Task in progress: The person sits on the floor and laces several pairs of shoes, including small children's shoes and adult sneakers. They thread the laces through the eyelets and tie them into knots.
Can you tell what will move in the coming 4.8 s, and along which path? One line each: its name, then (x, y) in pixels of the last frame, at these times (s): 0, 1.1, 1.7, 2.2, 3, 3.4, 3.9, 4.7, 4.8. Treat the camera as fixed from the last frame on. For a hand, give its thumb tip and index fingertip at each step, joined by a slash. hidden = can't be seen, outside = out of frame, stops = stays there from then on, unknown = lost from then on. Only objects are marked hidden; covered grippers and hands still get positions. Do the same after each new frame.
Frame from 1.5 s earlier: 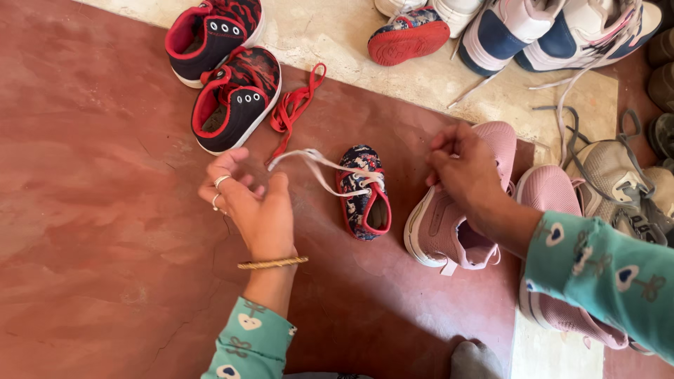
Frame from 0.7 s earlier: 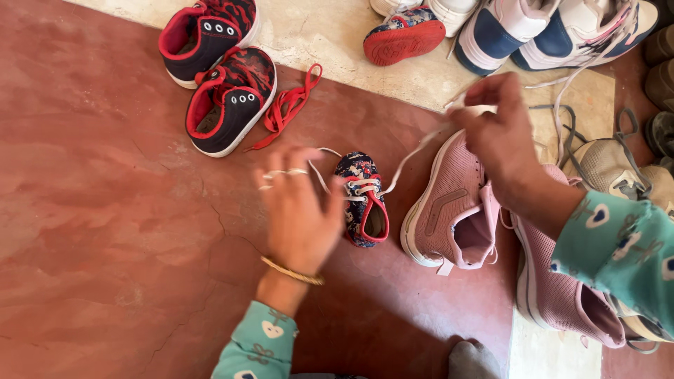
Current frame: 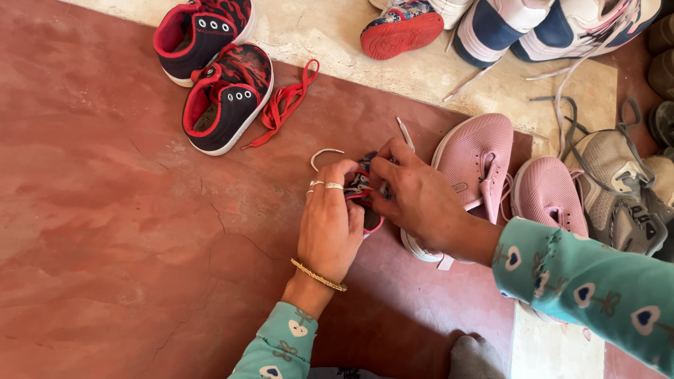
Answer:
navy patterned baby shoe with red trim: (364, 196) (346, 196) (349, 188) (359, 172) (359, 194) (355, 209) (341, 175) (327, 152) (330, 152)
white shoelace: (358, 181) (341, 231) (354, 178) (364, 157) (374, 193) (350, 247) (398, 172) (375, 160) (367, 151)
left hand: (350, 204)/(352, 167) (303, 196)/(314, 152) (330, 181)/(319, 179) (323, 192)/(326, 190) (324, 204)/(335, 193) (317, 198)/(326, 176) (314, 179)/(313, 154) (323, 189)/(317, 160) (325, 192)/(320, 155)
right hand: (374, 197)/(378, 185) outside/(387, 365) (375, 183)/(377, 170) (402, 138)/(412, 129) (400, 172)/(388, 162) (356, 231)/(356, 220) (402, 159)/(397, 142) (387, 184)/(373, 145) (362, 189)/(361, 148)

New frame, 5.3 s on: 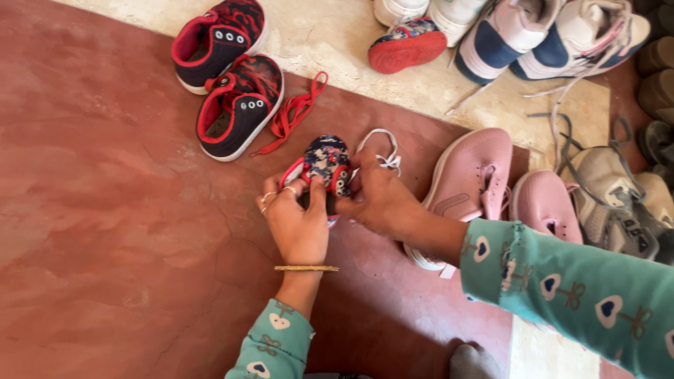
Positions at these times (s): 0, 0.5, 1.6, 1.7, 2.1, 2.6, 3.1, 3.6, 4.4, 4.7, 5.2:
navy patterned baby shoe with red trim: (321, 172) (338, 187) (274, 119) (279, 118) (295, 119) stops
white shoelace: (383, 154) (383, 154) (383, 154) (383, 154) (338, 139) (328, 138) stops
navy patterned baby shoe with red trim: (406, 46) (406, 46) (406, 46) (406, 46) (406, 46) (406, 46) (406, 46) (406, 46) (408, 144) (392, 151) (392, 151)
left hand: (321, 176)/(314, 178) (328, 183)/(320, 177) (278, 163)/(257, 122) (271, 172)/(253, 138) (339, 193)/(318, 155) (361, 214)/(327, 155) (368, 194)/(332, 136) (376, 177)/(352, 122) (388, 186)/(374, 135) (387, 204)/(376, 164) (369, 193)/(369, 170)
right hand: (339, 204)/(352, 164) (361, 216)/(345, 151) (386, 190)/(412, 123) (378, 187)/(401, 127) (345, 173)/(360, 117) (378, 206)/(354, 149) (396, 200)/(376, 147) (404, 82)/(396, 21) (382, 183)/(371, 158) (400, 247)/(389, 223) (461, 246)/(441, 208)

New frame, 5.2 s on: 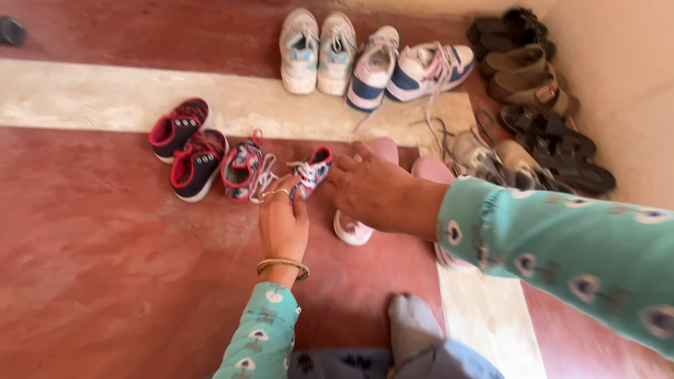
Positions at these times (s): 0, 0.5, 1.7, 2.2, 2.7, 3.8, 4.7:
navy patterned baby shoe with red trim: (311, 174) (315, 185) (310, 200) (306, 202) (302, 197) (300, 200) (309, 194)
white shoelace: (303, 171) (316, 178) (309, 201) (310, 198) (311, 196) (309, 200) (309, 192)
left hand: (301, 193)/(298, 180) (315, 187)/(312, 181) (308, 199)/(303, 192) (306, 204)/(303, 195) (313, 203)/(306, 198) (310, 209)/(303, 205) (309, 203)/(304, 195)
right hand: (357, 203)/(341, 187) (327, 185)/(323, 177) (315, 201)/(314, 191) (318, 195)/(316, 190) (315, 194)/(308, 189) (317, 203)/(318, 193) (322, 196)/(326, 187)

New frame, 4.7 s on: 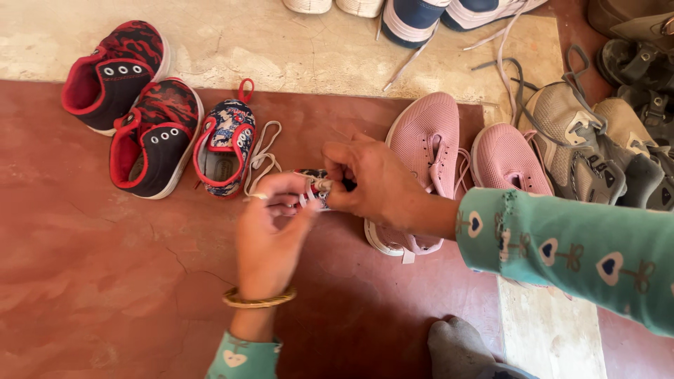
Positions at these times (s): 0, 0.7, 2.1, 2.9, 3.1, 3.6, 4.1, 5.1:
navy patterned baby shoe with red trim: (314, 192) (320, 223) (309, 222) (317, 202) (328, 221) (323, 230) (314, 238) (330, 231)
white shoelace: (314, 189) (309, 206) (315, 219) (308, 187) (312, 199) (312, 218) (294, 210) (319, 218)
left hand: (314, 203)/(305, 190) (303, 205)/(296, 201) (299, 217)/(291, 207) (311, 225)/(287, 201) (332, 232)/(302, 204) (325, 228)/(315, 219) (267, 206)/(255, 199) (328, 249)/(305, 213)
right hand: (334, 193)/(340, 180) (338, 205)/(335, 210) (327, 216)/(313, 198) (344, 139)/(354, 123) (341, 213)/(343, 196) (331, 232)/(335, 221) (334, 206)/(326, 208) (343, 235)/(335, 207)

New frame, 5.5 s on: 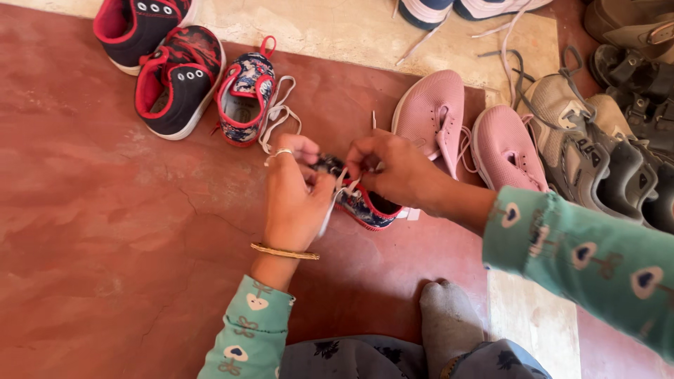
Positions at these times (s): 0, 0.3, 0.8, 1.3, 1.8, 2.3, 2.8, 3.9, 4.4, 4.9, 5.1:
navy patterned baby shoe with red trim: (358, 196) (346, 193) (345, 197) (326, 153) (327, 155) (340, 168) (348, 166) (336, 187) (323, 161) (315, 170) (315, 170)
white shoelace: (340, 187) (343, 184) (335, 187) (314, 173) (305, 186) (354, 173) (351, 145) (338, 145) (380, 121) (306, 119) (286, 152)
left hand: (334, 176)/(318, 148) (352, 202)/(334, 158) (330, 200)/(315, 162) (307, 170)/(297, 140) (296, 168)/(296, 147) (324, 172)/(316, 143) (325, 171)/(325, 156) (312, 166)/(304, 158) (320, 157)/(304, 115) (264, 119)/(291, 131) (245, 125)/(265, 131)
right hand: (364, 180)/(358, 172) (355, 183)/(347, 170) (341, 208)/(341, 192) (329, 210)/(343, 207) (291, 295)/(308, 291) (347, 168)/(355, 149) (386, 120)/(378, 95) (333, 152)/(322, 162) (373, 136)/(362, 123) (353, 113)/(345, 105) (290, 174)/(282, 137)

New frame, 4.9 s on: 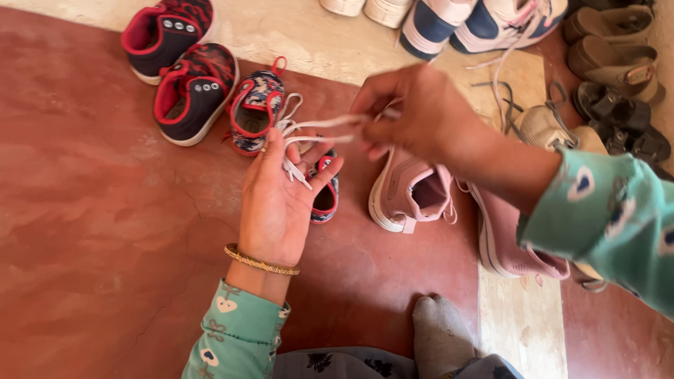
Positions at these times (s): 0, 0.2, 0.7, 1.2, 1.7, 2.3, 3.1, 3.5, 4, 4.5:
navy patterned baby shoe with red trim: (322, 186) (322, 186) (326, 179) (343, 148) (359, 156) (360, 157) (379, 134) stops
white shoelace: (316, 139) (296, 169) (276, 175) (315, 181) (323, 165) (323, 165) (323, 165) hidden hidden hidden
left hand: (277, 137)/(302, 149) (259, 142)/(277, 149) (264, 154)/(282, 157) (317, 198)/(315, 196) (307, 192)/(311, 172) (306, 189)/(297, 144) (422, 183)/(417, 113) (535, 177)/(577, 64) outside outside
right hand: (359, 136)/(352, 128) (299, 189)/(293, 155) (336, 261)/(324, 221) (360, 237)/(352, 193) (377, 240)/(378, 203) (374, 228)/(361, 189) (450, 230)/(453, 146) (553, 195)/(641, 64) outside (656, 5)/outside

